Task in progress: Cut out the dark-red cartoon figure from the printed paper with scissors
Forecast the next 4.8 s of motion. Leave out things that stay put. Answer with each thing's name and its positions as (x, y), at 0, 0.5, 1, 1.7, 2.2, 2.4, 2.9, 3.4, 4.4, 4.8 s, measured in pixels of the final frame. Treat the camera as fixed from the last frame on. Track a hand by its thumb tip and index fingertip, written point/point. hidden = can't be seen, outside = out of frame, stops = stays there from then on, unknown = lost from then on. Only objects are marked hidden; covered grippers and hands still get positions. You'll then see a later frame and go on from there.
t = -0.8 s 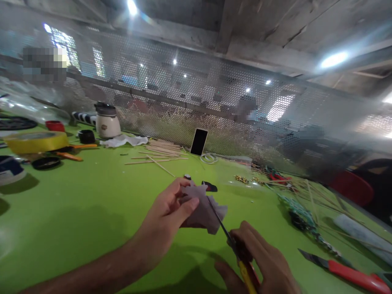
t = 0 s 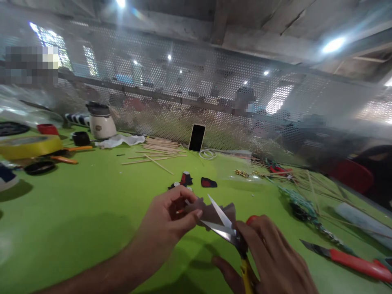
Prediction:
scissors with red and yellow handles: (236, 238) (233, 232) (231, 237) (230, 237) (230, 239) (230, 239) (229, 239) (229, 240) (229, 240) (237, 264)
dark-red and orange paper cartoon figure: (209, 215) (215, 223) (217, 228) (218, 227) (216, 226) (215, 226) (218, 229) (217, 231) (219, 229) (230, 240)
left hand: (206, 213)/(200, 212) (217, 224)/(218, 221) (219, 232)/(219, 233) (214, 228)/(210, 218) (215, 232)/(208, 221) (213, 234)/(205, 223) (232, 217)/(218, 207) (216, 242)/(208, 225) (218, 234)/(211, 223) (216, 263)/(226, 261)
right hand: (228, 243)/(232, 222) (221, 246)/(230, 223) (217, 248)/(228, 218) (216, 245)/(227, 221) (214, 248)/(227, 222) (211, 253)/(227, 224) (200, 265)/(223, 226) (199, 268)/(222, 235) (204, 260)/(221, 242) (246, 244)/(236, 237)

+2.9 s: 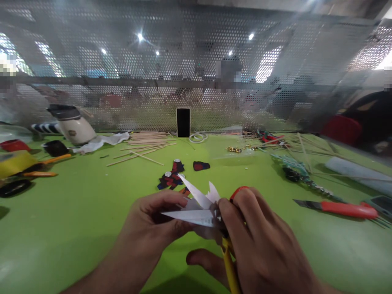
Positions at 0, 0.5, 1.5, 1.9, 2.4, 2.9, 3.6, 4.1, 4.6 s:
scissors with red and yellow handles: (218, 218) (218, 219) (217, 219) (227, 241) (243, 258) (239, 248) (240, 192) (240, 191) (245, 184)
dark-red and orange paper cartoon figure: (202, 212) (203, 214) (202, 212) (208, 223) (212, 227) (217, 232) (202, 202) (210, 203) (215, 200)
left hand: (213, 197)/(203, 189) (203, 225)/(193, 210) (202, 217)/(193, 208) (193, 251)/(203, 247) unknown
right hand: (188, 250)/(212, 206) (185, 254)/(212, 215) (189, 246)/(212, 221) (235, 220)/(224, 214) (237, 223)/(233, 244) (228, 225)/(222, 224) (232, 201)/(222, 200) (227, 201)/(221, 195) (232, 195)/(227, 188)

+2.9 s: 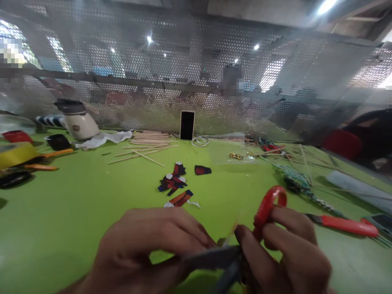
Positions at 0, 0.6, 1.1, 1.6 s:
scissors with red and yellow handles: (240, 258) (244, 200) (244, 200) (249, 193)
dark-red and orange paper cartoon figure: (225, 242) (207, 209) (214, 209) (218, 207)
left hand: (218, 269)/(229, 273) (192, 208)/(205, 220) (192, 217)/(209, 223) (207, 221)/(205, 199)
right hand: (229, 234)/(223, 232) (236, 210)/(225, 207) (230, 209)/(224, 202) (235, 203)/(230, 196)

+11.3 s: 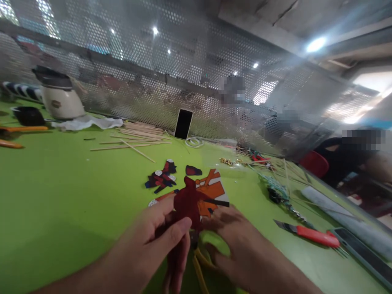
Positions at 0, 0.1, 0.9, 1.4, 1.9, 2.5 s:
dark-red and orange paper cartoon figure: (200, 201) (203, 206) (214, 220) (220, 226) (214, 223) (209, 211)
left hand: (197, 214)/(192, 231) (203, 222)/(200, 229) (204, 235)/(206, 239) (214, 240)/(212, 242) (209, 235)/(205, 247) (209, 225)/(197, 247)
right hand: (207, 246)/(192, 240) (201, 231)/(194, 237) (215, 248)/(218, 247) (218, 259)/(216, 251) (206, 247)/(214, 239) (206, 245)/(212, 239)

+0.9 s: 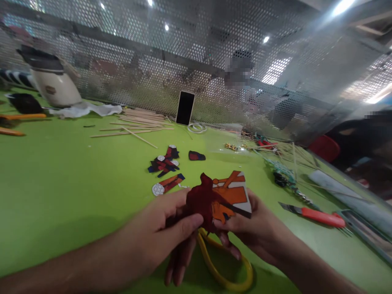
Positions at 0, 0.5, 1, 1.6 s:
dark-red and orange paper cartoon figure: (217, 202) (223, 207) (218, 204) (213, 192)
left hand: (207, 216)/(210, 220) (217, 220)/(215, 222) (213, 215)/(208, 226) (213, 206)/(201, 226)
right hand: (219, 227)/(221, 226) (222, 237)/(220, 231) (209, 226)/(217, 220) (209, 225)/(216, 219)

